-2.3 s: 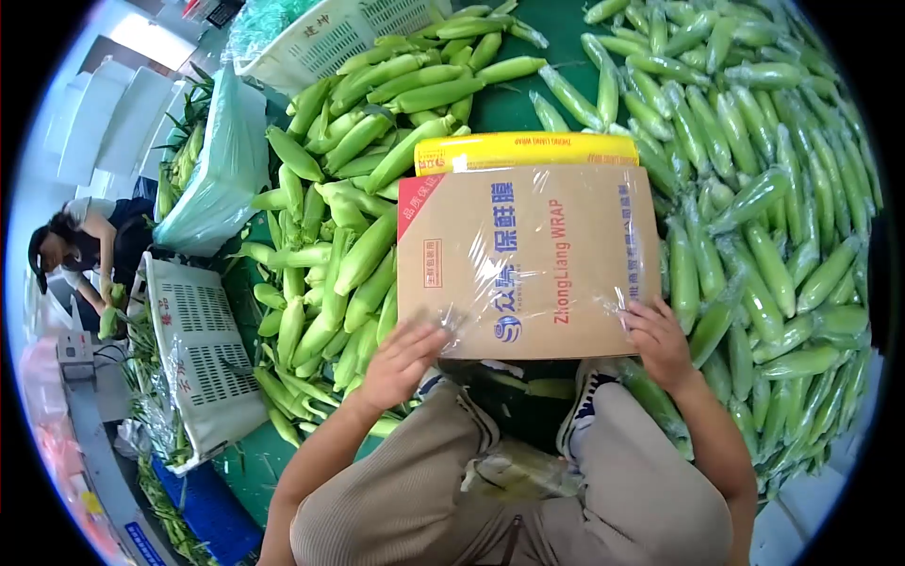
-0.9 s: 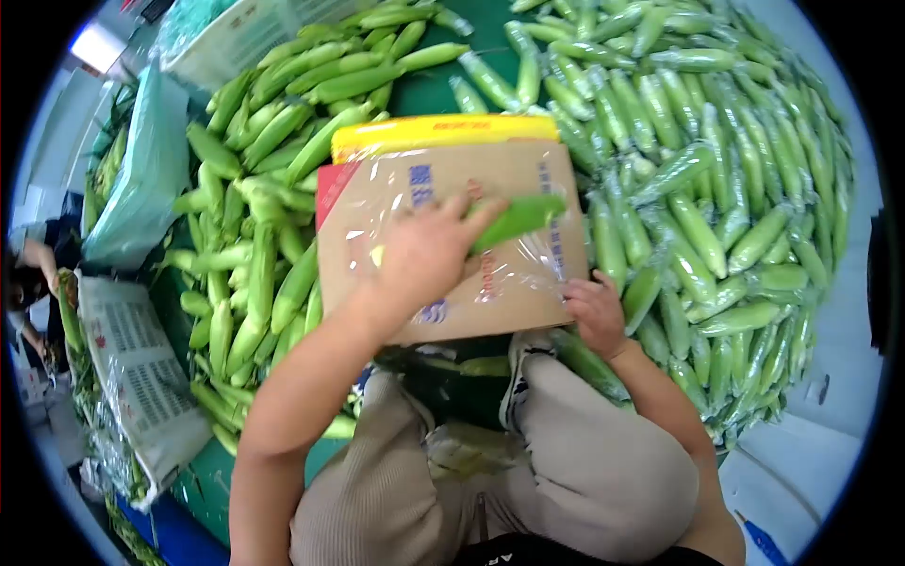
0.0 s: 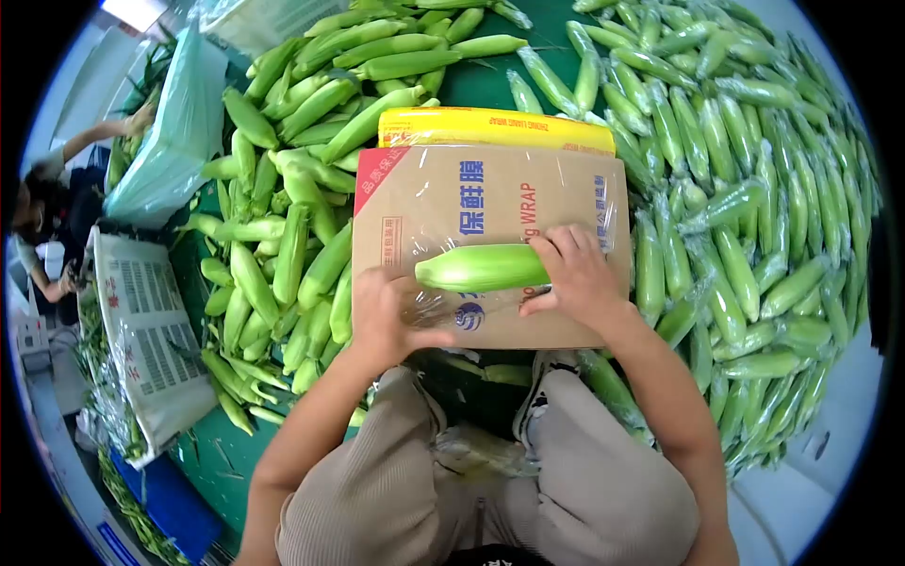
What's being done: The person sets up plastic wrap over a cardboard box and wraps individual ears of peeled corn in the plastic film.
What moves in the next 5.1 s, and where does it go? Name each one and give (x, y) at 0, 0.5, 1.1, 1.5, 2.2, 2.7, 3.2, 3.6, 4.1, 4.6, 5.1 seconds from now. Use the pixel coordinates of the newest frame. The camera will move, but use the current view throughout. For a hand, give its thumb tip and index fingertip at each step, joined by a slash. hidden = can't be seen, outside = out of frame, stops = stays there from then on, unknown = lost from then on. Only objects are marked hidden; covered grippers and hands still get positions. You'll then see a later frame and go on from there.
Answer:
green ear of corn: (492, 267) (494, 257) (487, 277) (500, 199) (519, 285) (518, 363) (469, 379) (493, 309) (757, 291) hidden hidden
green ear of corn: hidden hidden hidden hidden hidden hidden (260, 279) (260, 279) (260, 279) (251, 270) (485, 214)
left hand: (450, 339)/(426, 277) (375, 293)/(381, 280) (486, 307)/(470, 254) (515, 182)/(517, 146) (496, 284)/(502, 252) (489, 383)/(503, 346) (433, 391)/(467, 346) (432, 276)/(406, 213) (392, 277)/(375, 250) (256, 279)/(253, 279) (472, 235)/(498, 183)
right hand: (532, 311)/(539, 240) (534, 300)/(537, 238) (516, 302)/(523, 242) (524, 235)/(524, 173) (538, 284)/(516, 254) (488, 263)/(467, 225) (515, 426)/(505, 373) (587, 237)/(555, 240) (728, 259)/(735, 246) (616, 305)/(613, 245) (589, 260)/(586, 255)

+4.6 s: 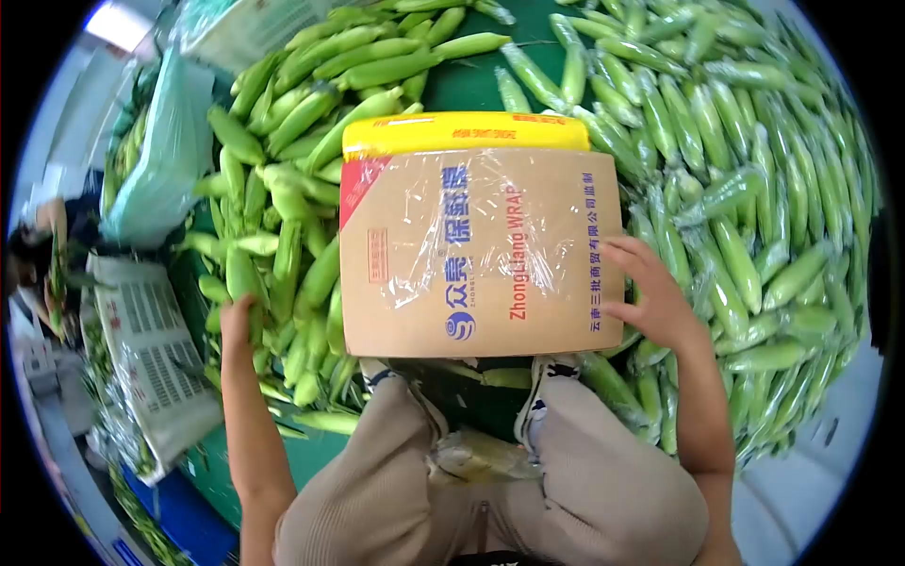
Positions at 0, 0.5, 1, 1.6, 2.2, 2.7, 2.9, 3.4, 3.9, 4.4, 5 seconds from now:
green ear of corn: (245, 287) (467, 221) (466, 225) (465, 227) (477, 217) (448, 220) (467, 210) (477, 186) (449, 280) (467, 194) (501, 255)
loose corn husk leaf: hidden (560, 197) (624, 197) (629, 197) (629, 197) hidden hidden hidden hidden hidden hidden
left hand: (250, 296)/(247, 295) (456, 243)/(478, 189) (444, 248)/(471, 194) (442, 249)/(472, 197) (463, 242)/(488, 188) (443, 262)/(433, 222) (404, 297)/(390, 247) (383, 251)/(374, 220) (373, 288)/(369, 269) (454, 138)/(445, 103) (464, 259)/(474, 225)
right hand: (608, 307)/(602, 246) (578, 261)/(575, 257) (632, 171)/(638, 148) (582, 271)/(576, 251) (599, 250)/(595, 237) (490, 250)/(472, 193) (496, 247)/(494, 188) (498, 235)/(507, 172) (497, 312)/(470, 256) (489, 221)/(488, 166) (496, 246)/(501, 231)

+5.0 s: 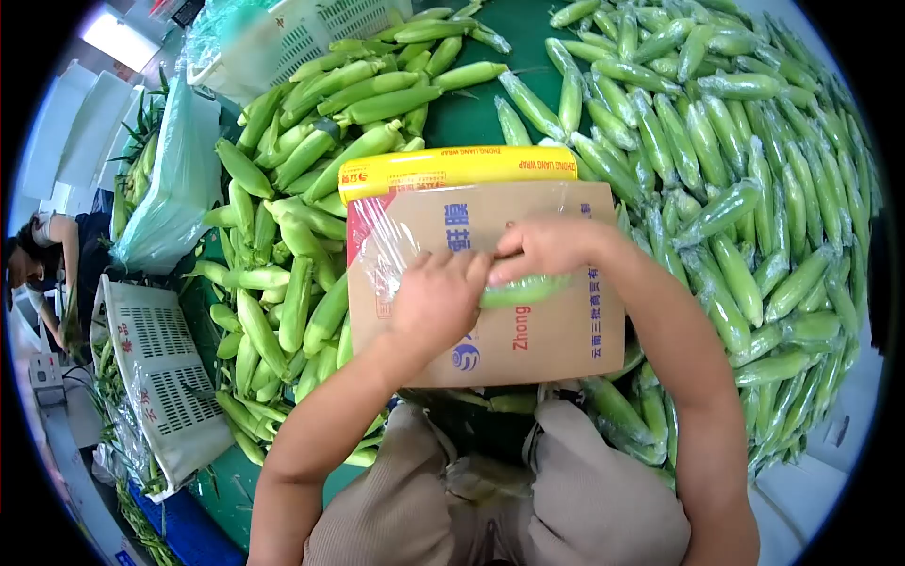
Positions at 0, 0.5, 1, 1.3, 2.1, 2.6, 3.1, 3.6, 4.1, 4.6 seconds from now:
green ear of corn: (502, 290) (493, 363) (461, 418) (435, 348) hidden hidden hidden hidden hidden hidden
green ear of corn: (294, 301) (294, 301) hidden hidden (278, 294) (478, 242) (447, 238) (455, 312) (452, 210) (485, 291)
left hand: (467, 294)/(476, 262) (470, 390)/(471, 356) (443, 429)/(465, 403) (361, 278)/(369, 272) (299, 313)/(273, 299) (467, 265)/(478, 216) (402, 310)/(377, 269) (429, 328)/(424, 310) (446, 222)/(442, 179) (453, 314)/(468, 267)
right hand: (497, 282)/(503, 266) (463, 256)/(441, 217) (494, 453)/(467, 407) (472, 379)/(458, 339) (655, 278)/(660, 230) (578, 280)/(575, 265) (497, 267)/(492, 225) (499, 335)/(487, 290) (466, 240)/(466, 194) (467, 249)/(451, 215)

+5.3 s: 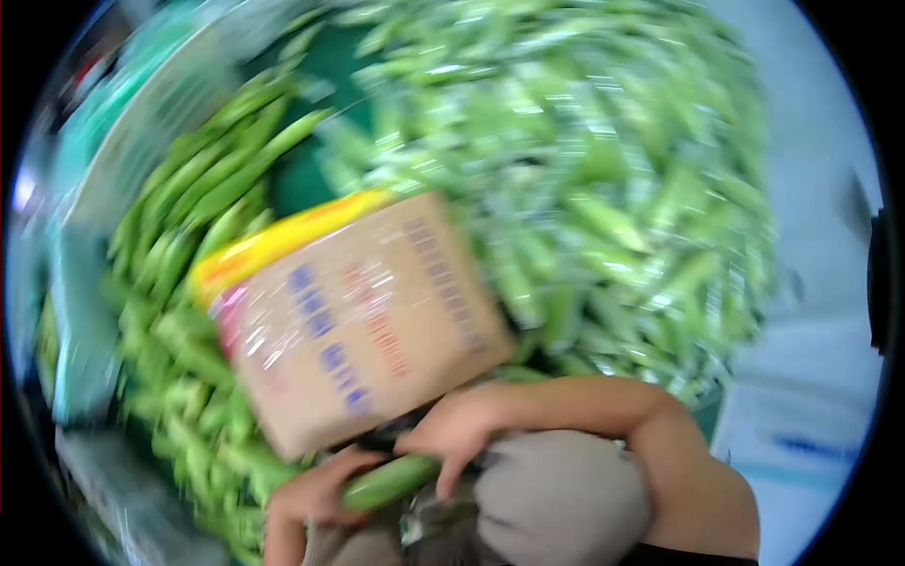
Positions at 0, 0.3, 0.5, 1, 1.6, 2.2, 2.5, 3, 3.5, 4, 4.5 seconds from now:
green ear of corn: (385, 484) (310, 425) (359, 369) hidden hidden hidden hidden hidden hidden hidden hidden
green ear of corn: hidden hidden hidden (245, 395) (320, 284) (300, 297) (305, 288) (320, 305) (332, 370) (299, 291) (328, 337)
left hand: (369, 521)/(375, 460) (255, 407)/(255, 378) (304, 377)/(297, 351) (260, 421)/(230, 398) (306, 311)/(290, 261) (274, 365)/(237, 343) (239, 371)/(232, 363) (251, 373)/(235, 346) (295, 407)/(272, 387) (254, 270)/(237, 247) (311, 358)/(313, 318)
right hand: (434, 489)/(400, 449) (377, 459)/(342, 410) (416, 414)/(395, 390) (511, 242)/(496, 205) (414, 293)/(406, 279) (335, 306)/(325, 258) (337, 302)/(336, 260) (351, 317)/(348, 272) (364, 385)/(355, 342) (323, 323)/(303, 273) (348, 362)/(334, 316)

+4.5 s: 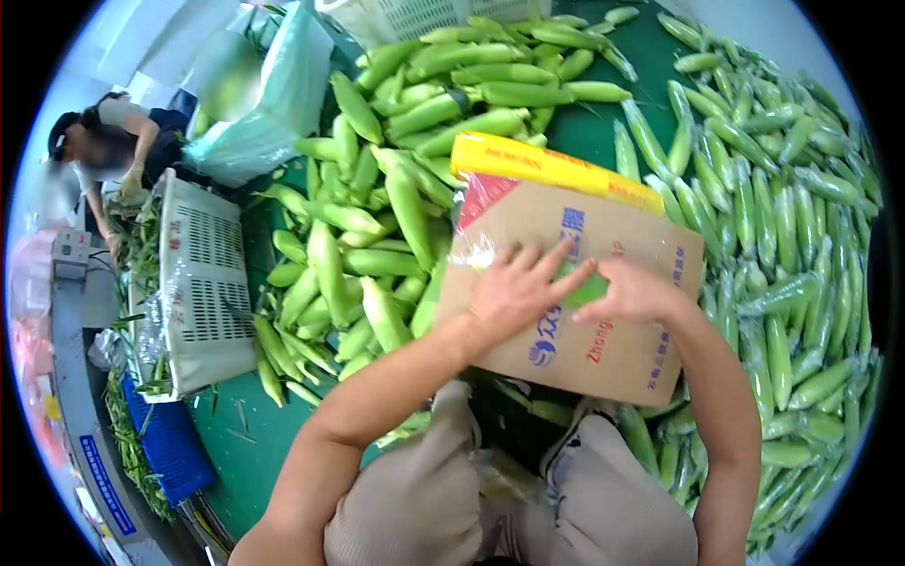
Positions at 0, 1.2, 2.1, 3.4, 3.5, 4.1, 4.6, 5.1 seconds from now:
green ear of corn: (559, 283) (508, 382) hidden hidden hidden hidden hidden hidden
green ear of corn: (386, 320) (386, 320) (403, 329) (574, 217) (574, 216) (568, 295) (591, 259) (578, 369)
left hand: (548, 292)/(585, 264) (457, 397)/(494, 356) (413, 323)/(371, 308) (533, 243)/(519, 195) (503, 267)/(487, 215) (548, 291)/(546, 253) (550, 260)/(574, 222) (529, 393)/(545, 357)
right hand: (576, 319)/(583, 273) (555, 423)/(554, 379) (840, 311)/(842, 298) (595, 256)/(602, 203) (595, 255)/(600, 204) (571, 311)/(584, 258) (582, 264)/(587, 238) (559, 266)/(543, 218)

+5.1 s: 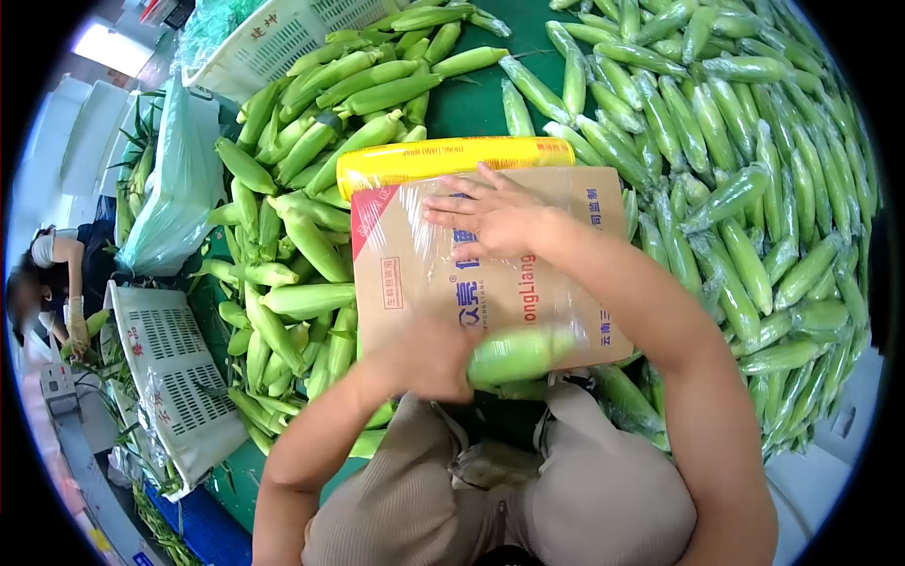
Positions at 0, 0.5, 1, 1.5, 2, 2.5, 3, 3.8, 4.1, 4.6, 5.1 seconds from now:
green ear of corn: (502, 358) (433, 386) (420, 350) hidden hidden hidden hidden hidden hidden hidden hidden
green ear of corn: (311, 299) (310, 299) (310, 299) (309, 299) (446, 222) (474, 228) (447, 224) (434, 213) (440, 221) (478, 271) (484, 452)
left hand: (465, 393)/(472, 351) (404, 419)/(417, 367) (407, 316)/(423, 282) (314, 305)/(311, 276) (422, 259)/(419, 202) (473, 250)/(483, 201) (372, 269)/(367, 256) (401, 175)/(386, 151) (436, 248)/(458, 206) (450, 307)/(476, 255) (456, 468)/(485, 432)
right hand: (458, 256)/(427, 214) (505, 429)/(488, 380) (497, 428)/(480, 344) (815, 195)/(815, 174) (585, 273)/(562, 238) (510, 245)/(512, 206) (487, 254)/(489, 209) (464, 247)/(458, 184) (473, 253)/(470, 196) (466, 246)/(440, 212) (462, 281)/(439, 231)

